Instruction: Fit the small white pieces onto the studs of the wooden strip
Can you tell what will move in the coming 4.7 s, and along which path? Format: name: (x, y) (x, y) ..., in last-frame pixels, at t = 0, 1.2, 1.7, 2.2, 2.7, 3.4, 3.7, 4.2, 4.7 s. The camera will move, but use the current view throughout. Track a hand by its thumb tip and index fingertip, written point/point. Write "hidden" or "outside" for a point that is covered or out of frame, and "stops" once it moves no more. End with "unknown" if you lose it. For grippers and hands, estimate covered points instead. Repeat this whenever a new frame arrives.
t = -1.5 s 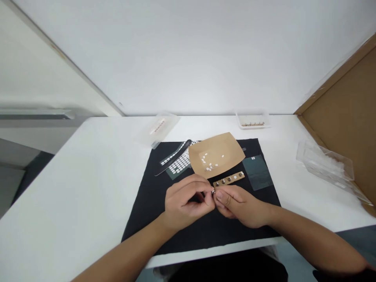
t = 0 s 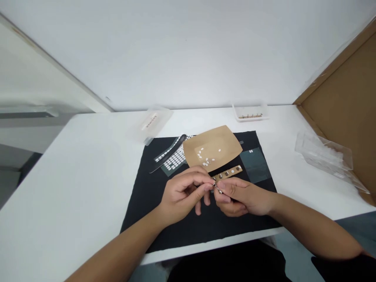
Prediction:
left hand: (209, 186)/(216, 184) (211, 186)/(215, 186) (212, 189)/(214, 185) (211, 189)/(213, 186) (208, 191)/(213, 189) (210, 193)/(213, 191) (210, 193)/(211, 194) (208, 196)/(210, 202) (216, 200)/(217, 206)
right hand: (219, 183)/(229, 202) (219, 181)/(230, 201) (219, 183)/(228, 201) (216, 186)/(226, 205) (215, 189)/(225, 207) (214, 193)/(225, 207) (214, 197)/(219, 205) (238, 163)/(239, 162) (239, 171)/(237, 170)

